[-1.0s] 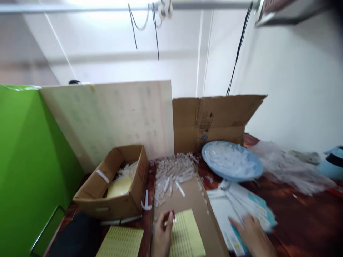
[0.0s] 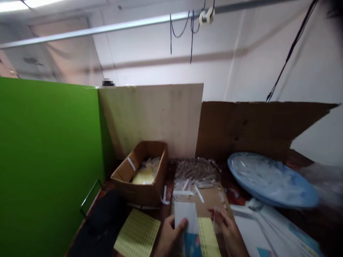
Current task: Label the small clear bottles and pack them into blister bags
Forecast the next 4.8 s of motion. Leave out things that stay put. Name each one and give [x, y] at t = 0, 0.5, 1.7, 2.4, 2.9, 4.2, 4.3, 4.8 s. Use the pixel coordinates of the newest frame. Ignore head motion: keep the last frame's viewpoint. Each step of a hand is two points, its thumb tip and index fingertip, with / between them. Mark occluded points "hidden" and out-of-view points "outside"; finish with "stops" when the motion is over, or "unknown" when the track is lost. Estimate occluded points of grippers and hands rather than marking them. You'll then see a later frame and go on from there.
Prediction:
blister bag with white and teal card: [219, 249] [196, 251] [184, 247] [192, 243] [200, 247] [200, 245] [201, 246] [211, 237]
white adhesive liner strip: hidden [205, 213] [188, 203] [199, 201] [202, 203] hidden hidden [161, 177]

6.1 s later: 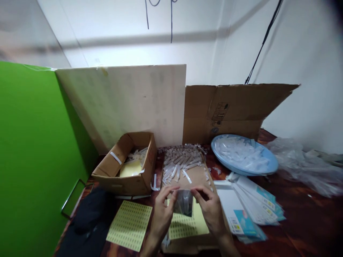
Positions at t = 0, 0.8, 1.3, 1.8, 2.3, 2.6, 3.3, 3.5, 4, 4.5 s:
blister bag with white and teal card: [184, 203] [183, 187] [183, 186] [187, 187] [188, 190] [187, 191] [188, 192] [186, 193] [179, 201] [180, 199]
left hand: [177, 192]/[180, 189] [176, 202]/[176, 204] [177, 203]/[175, 210] [179, 205]/[177, 212] [180, 206]/[177, 213] [180, 206]/[178, 212] [176, 205]/[177, 208] [173, 201]/[174, 198] [183, 213]/[180, 207] [183, 213]/[173, 222]
right hand: [192, 190]/[191, 194] [197, 201]/[196, 205] [197, 201]/[197, 208] [206, 193]/[201, 197] [196, 201]/[195, 204] [200, 198]/[196, 202] [198, 204]/[195, 202] [196, 204]/[193, 202] [190, 209]/[185, 209] [187, 210]/[186, 203]

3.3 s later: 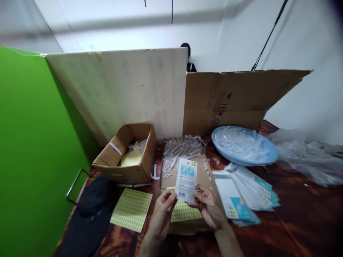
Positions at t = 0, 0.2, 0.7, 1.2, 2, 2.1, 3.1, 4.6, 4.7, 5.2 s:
yellow sticker sheet: [183, 210] [183, 210] [183, 210] [183, 210] [183, 210] [183, 210] [185, 202] [182, 181] stops
blister bag with white and teal card: [186, 181] [184, 182] [177, 188] [178, 187] hidden hidden hidden hidden hidden hidden
left hand: [174, 193]/[175, 195] [171, 189]/[173, 186] [181, 200]/[178, 195] [181, 200]/[171, 208] [169, 185]/[180, 197] [169, 186]/[179, 198] [183, 194]/[180, 184] [184, 198]/[187, 197] stops
right hand: [195, 192]/[193, 189] [194, 192]/[190, 190] [188, 196]/[183, 196] [184, 197]/[184, 191] [233, 193]/[224, 199] [219, 190]/[213, 193] [214, 189]/[210, 191] [191, 192]/[190, 201] stops

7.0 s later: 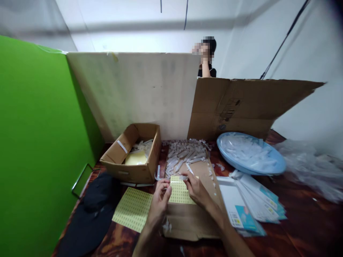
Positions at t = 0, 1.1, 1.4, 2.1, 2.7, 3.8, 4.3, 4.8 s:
blister bag with white and teal card: [236, 205] [236, 205] [236, 205] [236, 205] [236, 205] [205, 172] [192, 205] [196, 209]
small clear bottle: [180, 178] [185, 191] [186, 192] [185, 193] [204, 190] [221, 178] [208, 174] [198, 194]
white adhesive liner strip: hidden hidden hidden [228, 178] [228, 178] [202, 150] [202, 176] [207, 179]
left hand: [170, 187]/[171, 191] [180, 193]/[182, 193] [180, 194]/[182, 194] [187, 194]/[187, 191] [198, 182]/[199, 178] [201, 170]/[204, 172] [192, 198]/[190, 202] [194, 193]/[190, 205]
right hand: [187, 180]/[182, 176] [186, 192]/[179, 190] [186, 192]/[181, 193] [186, 195]/[180, 195] [204, 189]/[199, 187] [218, 177]/[216, 176] [210, 175]/[213, 168] [208, 187]/[204, 182]

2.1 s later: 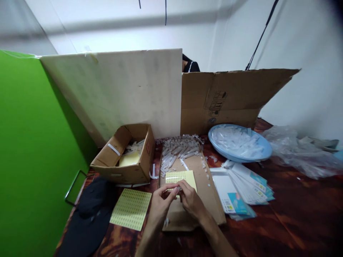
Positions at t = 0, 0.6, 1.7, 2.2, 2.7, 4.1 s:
blister bag with white and teal card: [227, 193] [227, 193] [194, 168] [182, 200] [186, 203] [180, 205]
small clear bottle: [178, 188] [196, 183] [211, 170] [198, 168] [190, 188] hidden
white adhesive liner strip: [218, 170] [218, 170] [192, 145] [193, 170] [198, 172] [196, 183]
left hand: [179, 189]/[179, 186] [189, 176]/[191, 172] [191, 164]/[195, 166] [184, 192]/[184, 196] [185, 187]/[183, 199] [182, 200]/[181, 201]
right hand: [180, 190]/[174, 191] [196, 182]/[191, 181] [208, 169]/[207, 169] [200, 168]/[204, 161] [199, 180]/[196, 175] [183, 162]/[179, 162]

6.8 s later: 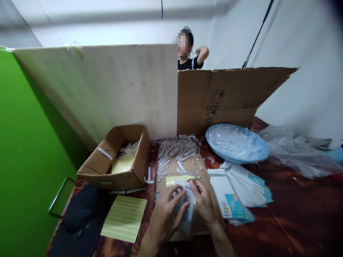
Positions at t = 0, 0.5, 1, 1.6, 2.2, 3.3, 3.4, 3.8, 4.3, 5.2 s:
blister bag with white and teal card: [185, 207] [190, 229] [194, 219] [184, 203] [179, 194] [181, 176] [181, 176] [183, 177] [183, 180] [180, 195]
white adhesive liner strip: [181, 175] [162, 170] [140, 163] hidden hidden hidden hidden hidden hidden hidden
left hand: [184, 203]/[189, 190] [185, 192]/[190, 189] [136, 158]/[136, 158] [178, 196]/[178, 183] [173, 184]/[174, 182] [174, 192]/[172, 195] [175, 192]/[173, 196] [174, 193]/[172, 194] [180, 193]/[177, 188] [173, 197]/[170, 205]
right hand: [191, 183]/[187, 185] [186, 192]/[180, 195] [195, 185]/[188, 184] [194, 178]/[187, 177] [190, 183]/[188, 185] [194, 190]/[196, 197] [194, 190]/[197, 198] [195, 189]/[199, 200] [195, 192]/[201, 206] [188, 201]/[187, 209]

